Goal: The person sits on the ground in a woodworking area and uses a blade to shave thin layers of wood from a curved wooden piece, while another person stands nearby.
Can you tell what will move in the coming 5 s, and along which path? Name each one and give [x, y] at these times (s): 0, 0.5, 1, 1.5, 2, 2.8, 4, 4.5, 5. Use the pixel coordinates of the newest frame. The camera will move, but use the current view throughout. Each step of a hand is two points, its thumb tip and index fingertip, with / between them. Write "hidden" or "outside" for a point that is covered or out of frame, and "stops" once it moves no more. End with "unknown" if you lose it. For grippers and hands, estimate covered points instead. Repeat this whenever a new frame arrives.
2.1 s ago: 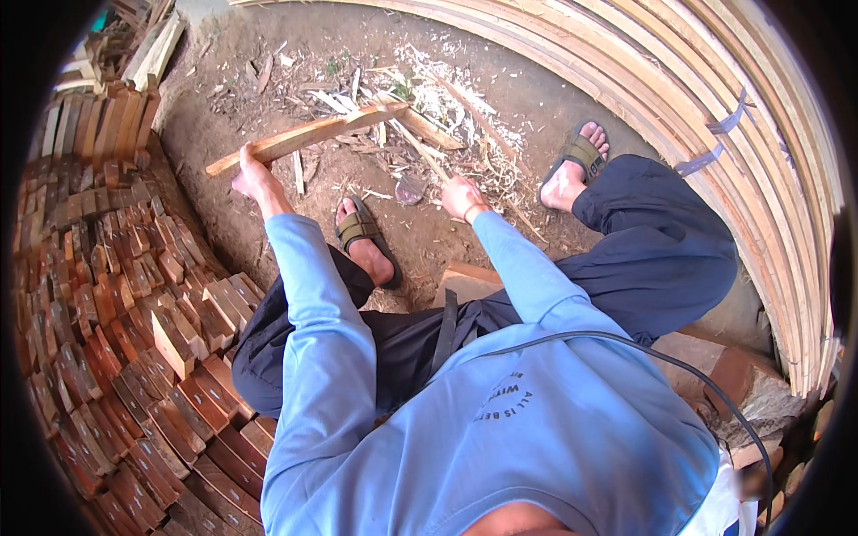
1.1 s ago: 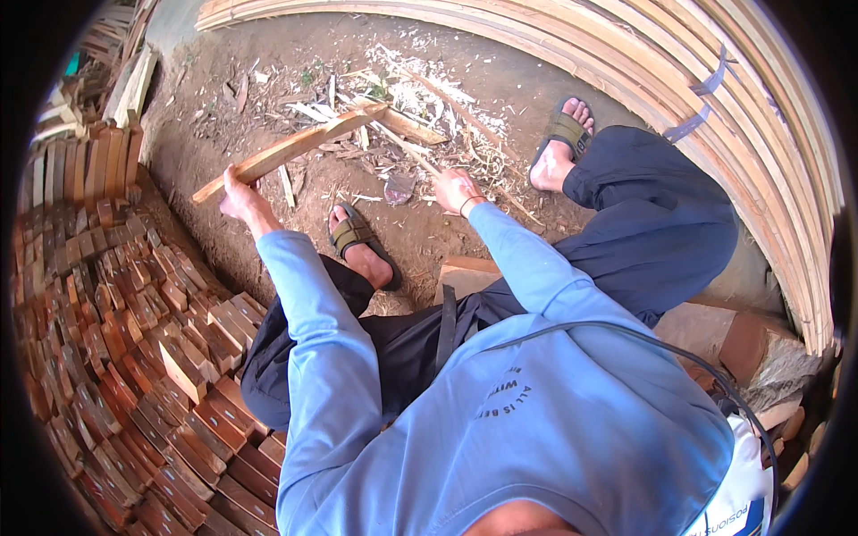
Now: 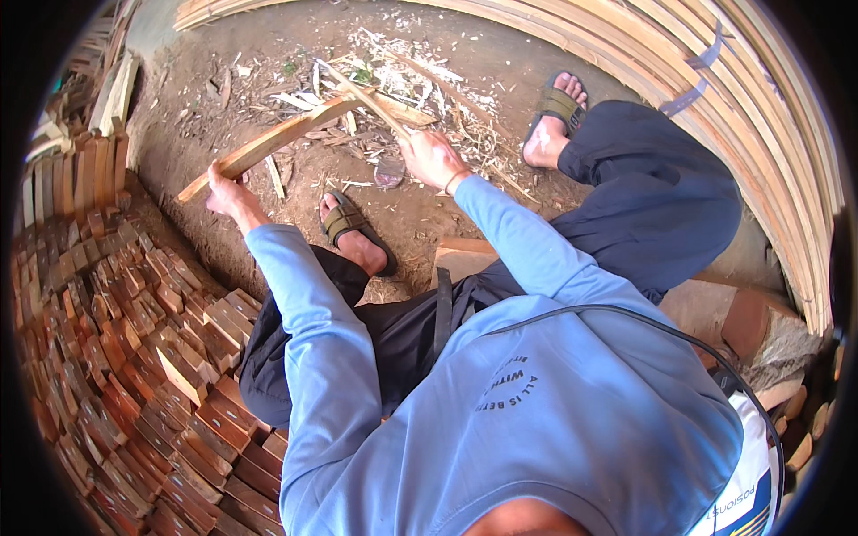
curved wooden piece: [275, 138] [272, 141] [280, 127] [273, 141] [273, 141] [270, 134] [335, 36] [386, 48] [376, 55]
long wooden-handled knife: [378, 111] [392, 129] [399, 130] [390, 120] [397, 138] [393, 130] outside outside outside
left hand: [211, 160]/[219, 165] [212, 157]/[218, 164] [212, 158]/[218, 162] [211, 160]/[219, 164] [216, 159]/[218, 165] [215, 147]/[215, 154] [363, 45]/[314, 43] [67, 151]/[68, 112] [158, 297]/[124, 209]
right hand: [414, 164]/[420, 166] [419, 156]/[426, 163] [424, 168]/[430, 170] [420, 161]/[427, 164] [424, 170]/[431, 172] [427, 154]/[434, 157] [328, 53]/[354, 16] [413, 13]/[433, 8] [402, 36]/[420, 18]

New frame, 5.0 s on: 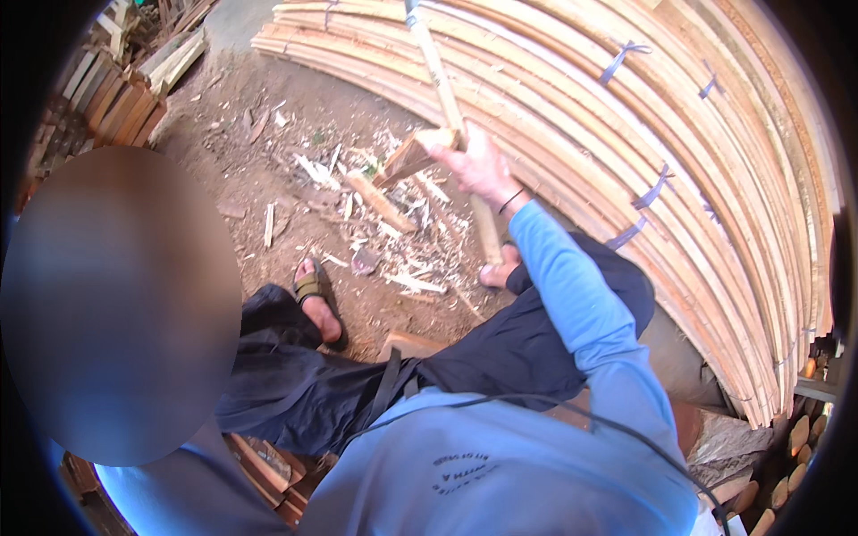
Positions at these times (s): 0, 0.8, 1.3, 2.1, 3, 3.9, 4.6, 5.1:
curved wooden piece: [409, 157] [416, 153] [415, 150] [377, 149] [310, 181] stops
long wooden-handled knife: [450, 107] [457, 88] [421, 91] [392, 95] [413, 230] [406, 236] [405, 223] [410, 233]
left hand: [233, 213]/[236, 145] [225, 250]/[234, 174] [253, 191]/[259, 124] [367, 180]/[359, 120] [262, 173]/[257, 168] [269, 179]/[264, 171] stops
right hand: [432, 150]/[446, 141] [436, 144]/[451, 135] [408, 147]/[432, 134] [370, 144]/[389, 127] [423, 260]/[432, 269] [420, 264]/[426, 275] [419, 255]/[425, 267] [420, 259]/[426, 267]

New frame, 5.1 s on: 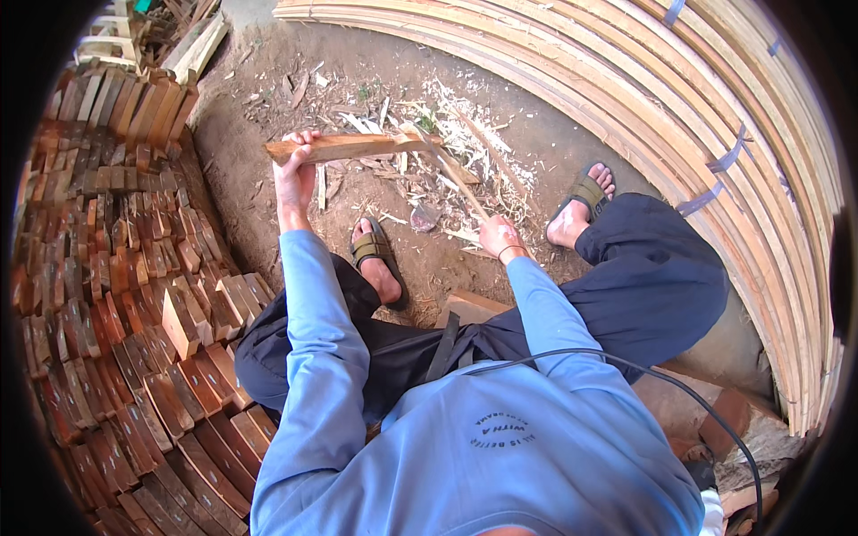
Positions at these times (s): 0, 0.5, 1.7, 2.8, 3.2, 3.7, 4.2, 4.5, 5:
curved wooden piece: [351, 146] [351, 147] [357, 141] hidden hidden [361, 131] [351, 138] [346, 148] [347, 146]
long wooden-handled knife: [464, 188] [460, 159] [461, 182] [487, 148] [486, 150] [476, 155] [459, 166] [458, 177] [461, 184]
left hand: [307, 150]/[298, 142] [305, 150]/[298, 142] [292, 139]/[300, 127] [430, 60]/[422, 55] [403, 71]/[393, 67] [332, 111]/[328, 112] [322, 125]/[318, 120] [312, 137]/[309, 132] [312, 137]/[310, 130]
right hand: [477, 215]/[484, 222] [474, 202]/[484, 212] [456, 219]/[462, 217] [485, 204]/[496, 196] [469, 199]/[486, 204] [472, 193]/[483, 207] [475, 209]/[484, 216] [471, 211]/[479, 221] [475, 216]/[483, 224]

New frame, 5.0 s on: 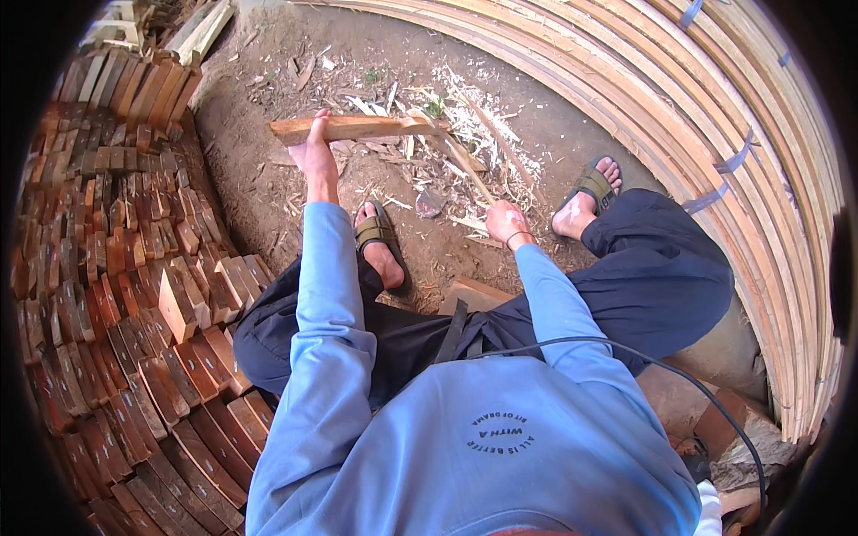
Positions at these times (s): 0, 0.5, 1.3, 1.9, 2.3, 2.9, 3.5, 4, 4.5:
long wooden-handled knife: [469, 172] [467, 155] [469, 152] [467, 170] [467, 149] [471, 151] [469, 153] [464, 160] [468, 176]

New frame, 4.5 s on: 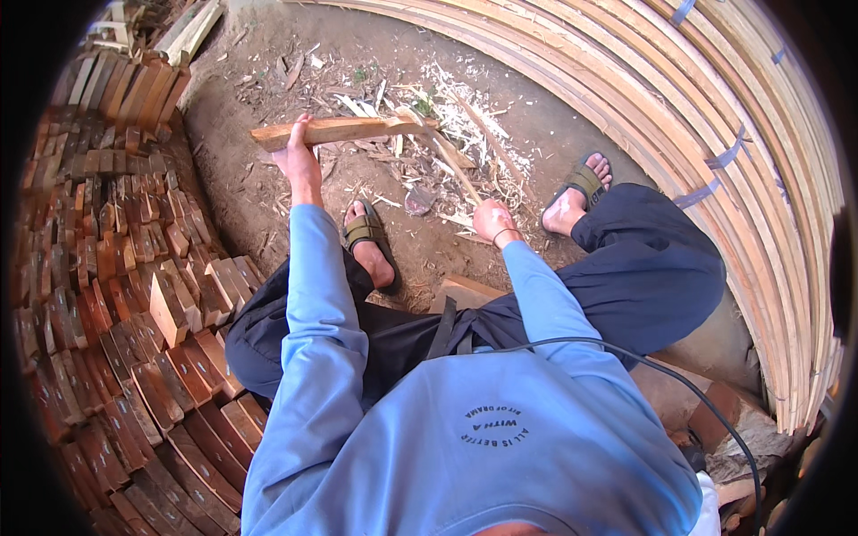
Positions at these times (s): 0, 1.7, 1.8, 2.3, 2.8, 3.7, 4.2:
long wooden-handled knife: [457, 173] [447, 151] [457, 176] [457, 153] [453, 141] [456, 145] [455, 176]
right hand: [474, 206]/[478, 212] [470, 194]/[474, 202] [472, 201]/[479, 211] [474, 199]/[477, 205] [468, 181]/[477, 192] [471, 188]/[476, 196] [467, 209]/[475, 215]

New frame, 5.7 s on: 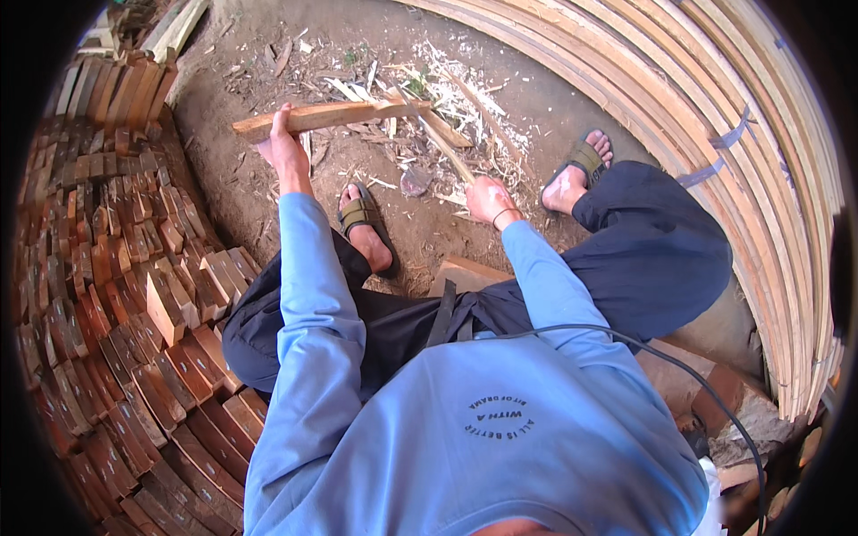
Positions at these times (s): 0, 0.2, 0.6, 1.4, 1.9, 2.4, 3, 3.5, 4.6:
long wooden-handled knife: [452, 155] [454, 161] [451, 156] [446, 132] [443, 147] [445, 148] [444, 140] [441, 142] [446, 130]

